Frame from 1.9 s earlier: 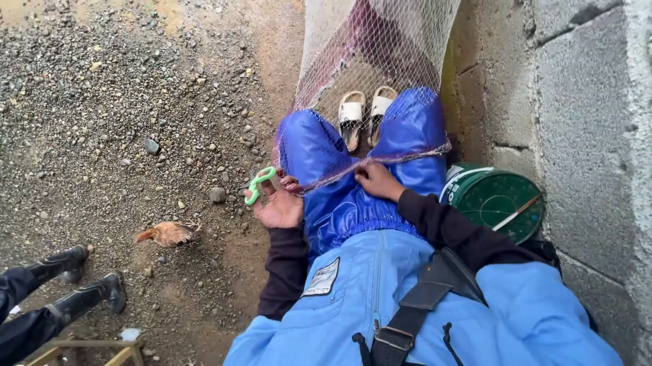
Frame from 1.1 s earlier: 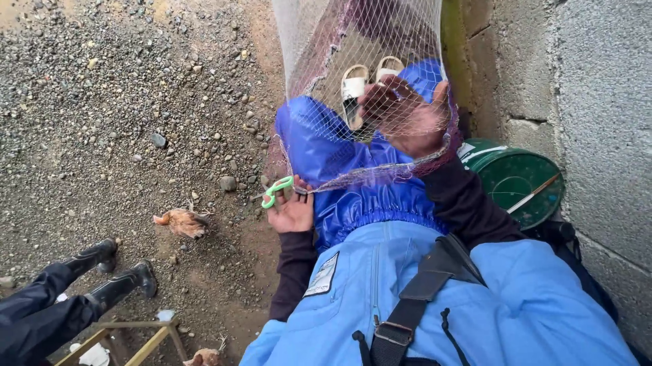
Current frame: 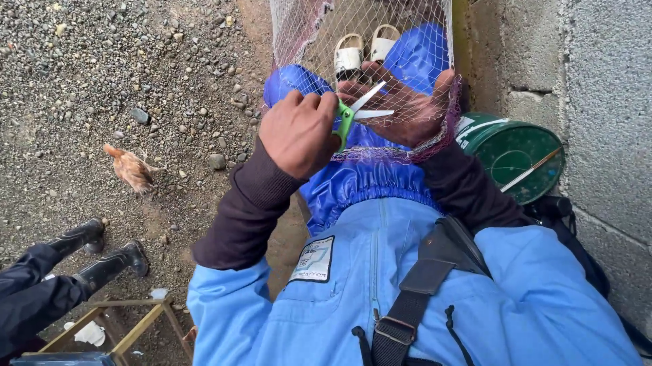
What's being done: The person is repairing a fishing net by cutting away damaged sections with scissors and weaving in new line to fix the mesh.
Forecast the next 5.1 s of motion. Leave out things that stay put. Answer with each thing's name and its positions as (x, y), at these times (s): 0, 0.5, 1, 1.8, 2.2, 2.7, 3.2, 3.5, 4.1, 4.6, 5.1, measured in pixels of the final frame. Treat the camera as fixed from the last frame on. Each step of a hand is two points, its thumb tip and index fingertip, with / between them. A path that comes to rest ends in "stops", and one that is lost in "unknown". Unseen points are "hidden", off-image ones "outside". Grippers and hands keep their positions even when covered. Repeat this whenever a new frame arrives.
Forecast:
green-handled scissors: (350, 114) (355, 101) (356, 98) (357, 95) (351, 98) (347, 135) (356, 136) (378, 143) (394, 133) (395, 131) (400, 132)
white fishing net with purple edge: (365, 73) (362, 68) (361, 64) (356, 64) (354, 65) (357, 70) (362, 70) (359, 69) stops
left hand: (330, 133)/(321, 115) (334, 115)/(327, 108) (338, 120)/(331, 102) (331, 115)/(327, 103) (320, 115)/(322, 104) (341, 156)/(337, 135) (359, 160)/(352, 143) (394, 174)/(388, 153) (405, 159)/(402, 140) stops
right hand: (453, 68)/(368, 68) (443, 74)/(360, 72) (437, 64)/(351, 66) (444, 75)/(350, 69) (443, 74)/(354, 63) (444, 75)/(365, 64) (448, 77)/(374, 70) (448, 77)/(374, 71) (443, 74)/(368, 71) (443, 78)/(370, 73) (447, 78)/(374, 72)

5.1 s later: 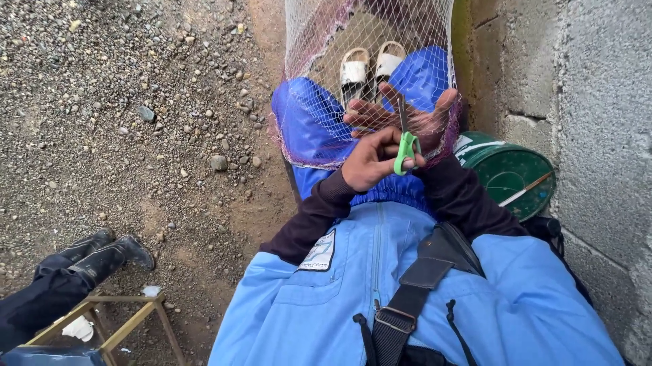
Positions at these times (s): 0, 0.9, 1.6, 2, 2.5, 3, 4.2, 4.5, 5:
green-handled scissors: (406, 139) (395, 151) (394, 146) (392, 141) (390, 141) (391, 144) (403, 143) stops
left hand: (413, 164)/(411, 149) (405, 180)/(401, 161) (402, 171)/(395, 157) (400, 164)/(393, 153) (399, 165)/(391, 152) (399, 168)/(394, 154) (402, 164)/(414, 156) stops

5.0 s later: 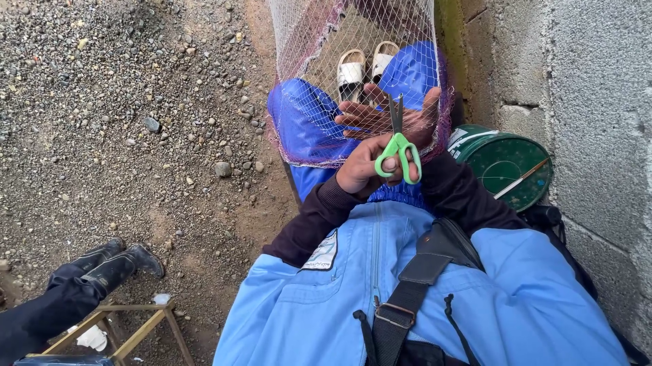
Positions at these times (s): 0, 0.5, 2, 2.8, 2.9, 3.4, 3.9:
green-handled scissors: (398, 141) (394, 157) (373, 129) (373, 128) (374, 128) (374, 131) (364, 137)
left hand: (397, 163)/(408, 155) (402, 179)/(392, 163) (374, 149)/(361, 141) (374, 148)/(360, 141) (374, 148)/(360, 141) (375, 153)/(360, 146) (356, 161)/(344, 145)

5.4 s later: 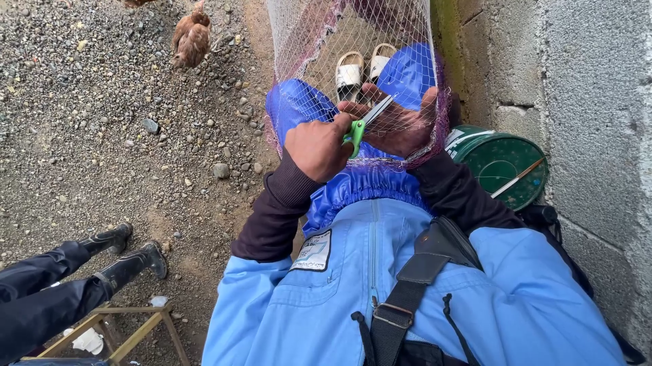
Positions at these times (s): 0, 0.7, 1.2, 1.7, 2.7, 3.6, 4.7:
green-handled scissors: (361, 125) (359, 124) (350, 125) (356, 118) (354, 115) (359, 128) (379, 74)
left hand: (348, 146)/(339, 124) (348, 146)/(340, 130) (332, 147)/(328, 127) (338, 138)/(338, 113) (336, 129)/(339, 106) (346, 149)/(344, 130) (375, 86)/(369, 81)

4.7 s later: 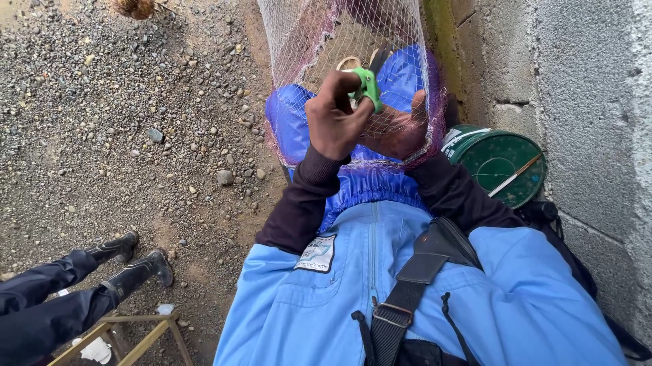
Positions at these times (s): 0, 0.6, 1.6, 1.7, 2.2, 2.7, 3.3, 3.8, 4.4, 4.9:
green-handled scissors: (370, 78) (374, 77) (372, 70) (357, 99) (387, 148) (393, 141) (391, 136) (390, 135) (381, 148) (361, 130)
left hand: (366, 90)/(359, 85) (369, 91)/(364, 85) (379, 88)/(365, 77) (375, 107)/(363, 91) (394, 167)/(399, 154) (397, 157)/(405, 149) (395, 151)/(401, 146) (393, 149)/(401, 145) (398, 173)/(392, 149) (354, 151)/(346, 139)
right hand: (423, 92)/(355, 94) (419, 93)/(353, 90) (418, 93)/(350, 81) (417, 93)/(352, 90) (424, 95)/(349, 89) (422, 91)/(349, 90) (416, 88)/(347, 89) (410, 88)/(345, 91) (427, 94)/(351, 88) (423, 94)/(347, 89)

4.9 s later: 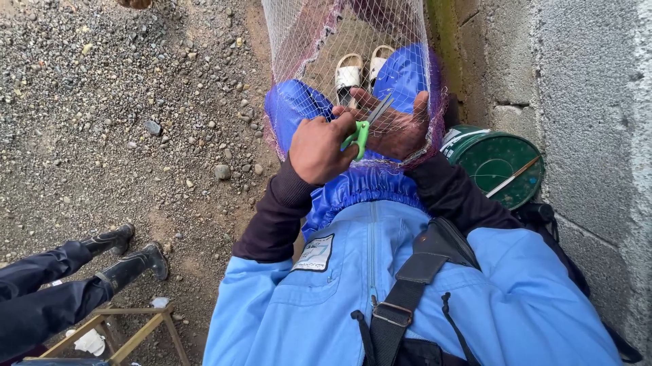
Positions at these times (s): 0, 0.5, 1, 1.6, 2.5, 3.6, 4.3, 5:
green-handled scissors: (365, 127) (365, 128) (366, 124) (365, 126) (364, 125) (364, 138) (378, 160) (391, 178)
left hand: (357, 148)/(349, 136) (359, 147)/(350, 137) (358, 146)/(349, 134) (360, 145)/(349, 136) (354, 144)/(348, 133) (376, 162)/(370, 151) (392, 167)/(386, 155) (400, 189)/(393, 173)
right hand: (428, 92)/(351, 85) (422, 95)/(353, 94) (421, 95)/(351, 95) (420, 95)/(350, 95) (419, 95)/(350, 95) (429, 94)/(362, 82) (392, 88)/(390, 78) (385, 102)/(371, 92)

